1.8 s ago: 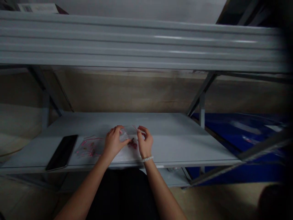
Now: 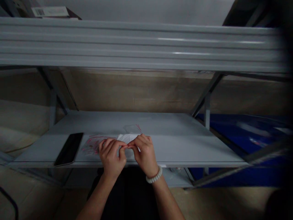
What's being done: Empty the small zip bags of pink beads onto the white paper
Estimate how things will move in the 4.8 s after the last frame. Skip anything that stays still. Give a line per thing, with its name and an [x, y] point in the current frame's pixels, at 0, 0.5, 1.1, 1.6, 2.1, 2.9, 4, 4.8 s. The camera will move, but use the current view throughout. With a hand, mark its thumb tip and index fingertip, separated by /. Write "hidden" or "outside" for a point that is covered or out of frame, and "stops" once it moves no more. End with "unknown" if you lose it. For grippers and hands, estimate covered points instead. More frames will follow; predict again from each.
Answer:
small clear zip bag of pink beads: [129, 153] [127, 152] [134, 127] stops
small clear zip bag of pink beads: hidden hidden [107, 148] [107, 148] [109, 136] [120, 157] [127, 161] [119, 161]
left hand: [123, 144]/[125, 148] [119, 144]/[121, 146] [98, 146]/[96, 140] [108, 153]/[110, 149] [103, 148]/[105, 145] [117, 153]/[116, 156] [125, 160]/[123, 164] [128, 159]/[125, 147]
right hand: [129, 143]/[128, 147] [131, 144]/[125, 146] [141, 125]/[141, 124] [124, 143]/[115, 141] [129, 141]/[126, 140] [126, 156]/[129, 159] [136, 157]/[137, 162] [124, 163]/[122, 158]

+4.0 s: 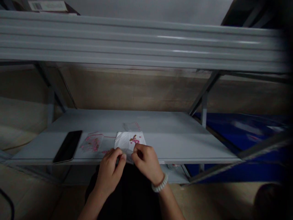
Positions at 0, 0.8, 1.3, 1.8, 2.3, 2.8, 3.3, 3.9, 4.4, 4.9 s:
small clear zip bag of pink beads: [127, 156] [119, 157] [122, 157] [125, 140] [128, 140] [131, 139] [130, 135] [128, 137] [129, 146] [129, 147]
left hand: [124, 156]/[122, 160] [127, 156]/[124, 144] [127, 162]/[128, 149] [130, 145]/[129, 137] [127, 144]/[128, 137] [128, 143]/[130, 138] [125, 142]/[128, 136] [131, 144]/[125, 131] [122, 142]/[121, 144] [123, 145]/[123, 147]
right hand: [135, 154]/[136, 158] [123, 159]/[121, 154] [129, 156]/[126, 161] [147, 130]/[140, 130] [141, 130]/[136, 131] [140, 130]/[135, 133] [140, 130]/[135, 133] [133, 141]/[133, 143] [137, 146]/[138, 149] [133, 149]/[132, 139]

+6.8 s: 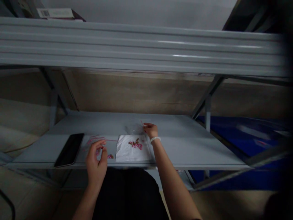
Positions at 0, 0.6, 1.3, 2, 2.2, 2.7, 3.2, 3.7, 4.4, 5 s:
small clear zip bag of pink beads: [111, 151] [112, 150] [124, 149] [125, 157] [130, 161] [139, 166] [136, 159] [133, 157] [125, 153] [127, 146]
left hand: [105, 147]/[104, 142] [110, 158]/[113, 155] [112, 164]/[119, 161] [130, 153]/[127, 158] [133, 154]/[131, 162] [135, 161]/[133, 166] [134, 161]/[129, 162] [135, 159]/[133, 146] [132, 154]/[131, 144] [127, 150]/[129, 144]
right hand: [144, 127]/[143, 125] [123, 150]/[113, 149] [134, 143]/[132, 149] [129, 157]/[132, 159] [130, 159]/[132, 162] [136, 163]/[137, 165] [143, 158]/[146, 161] [138, 155]/[140, 150] [151, 141]/[143, 140] [145, 133]/[140, 134]

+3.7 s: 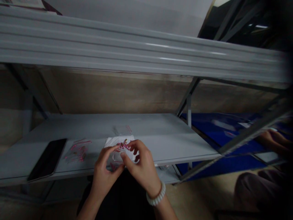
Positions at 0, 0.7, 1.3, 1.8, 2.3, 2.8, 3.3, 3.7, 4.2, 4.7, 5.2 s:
small clear zip bag of pink beads: [116, 159] [110, 156] [114, 148] [119, 146] [119, 144] [116, 141] [128, 154] [126, 160] [125, 164] [120, 159] [123, 129]
left hand: [121, 160]/[119, 147] [118, 155]/[118, 146] [115, 151]/[117, 146] [116, 150]/[115, 146] [113, 149]/[116, 145] [119, 144]/[115, 137] [124, 152]/[121, 148] [115, 153]/[115, 156] [119, 156]/[122, 161] [112, 152]/[115, 155] [79, 151]/[72, 145]
right hand: [124, 156]/[125, 151] [136, 141]/[129, 140] [133, 133]/[128, 134] [130, 134]/[126, 138] [129, 135]/[126, 139] [133, 134]/[131, 132] [134, 150]/[135, 154] [136, 156]/[136, 161] [126, 155]/[124, 160] [125, 153]/[121, 155] [130, 127]/[132, 127]

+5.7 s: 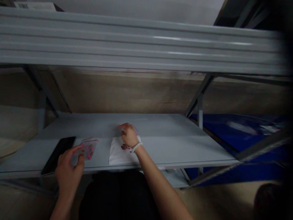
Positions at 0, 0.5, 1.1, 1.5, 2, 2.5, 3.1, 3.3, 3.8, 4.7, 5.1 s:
small clear zip bag of pink beads: [89, 149] [92, 148] [125, 160] [130, 159] [127, 168] [123, 165] [123, 161] [122, 162] [117, 162] [117, 173] [115, 177]
left hand: [82, 153]/[82, 146] [83, 151]/[83, 148] [115, 164]/[119, 164] [119, 162]/[119, 157] [126, 162]/[126, 169] [122, 167]/[123, 171] [129, 170]/[123, 148] [125, 166]/[124, 153] [123, 164]/[122, 150] [123, 170]/[127, 157] [121, 169]/[127, 158]
right hand: [123, 133]/[119, 128] [109, 148]/[101, 144] [133, 156]/[132, 157] [132, 157]/[133, 162] [122, 168]/[127, 170] [129, 166]/[126, 171] [130, 160]/[129, 165] [131, 159]/[130, 161] [124, 159]/[119, 160] [126, 170]/[117, 169] [126, 168]/[120, 168]

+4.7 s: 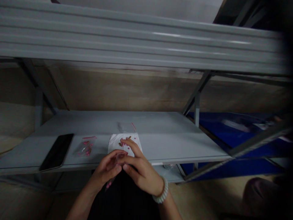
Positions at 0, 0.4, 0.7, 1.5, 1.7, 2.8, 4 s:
small clear zip bag of pink beads: [115, 167] [113, 172] [110, 147] [115, 143] [117, 142] [113, 139] [118, 136]
left hand: [121, 166]/[126, 153] [120, 164]/[125, 154] [117, 150]/[116, 142] [115, 149]/[116, 139] [116, 148]/[117, 140] [112, 144]/[115, 134] [115, 138]/[119, 136]
right hand: [124, 165]/[116, 164] [125, 163]/[118, 163] [144, 135]/[137, 135] [133, 133]/[129, 135] [132, 133]/[128, 135] [135, 133]/[130, 135] [135, 134]/[132, 133]

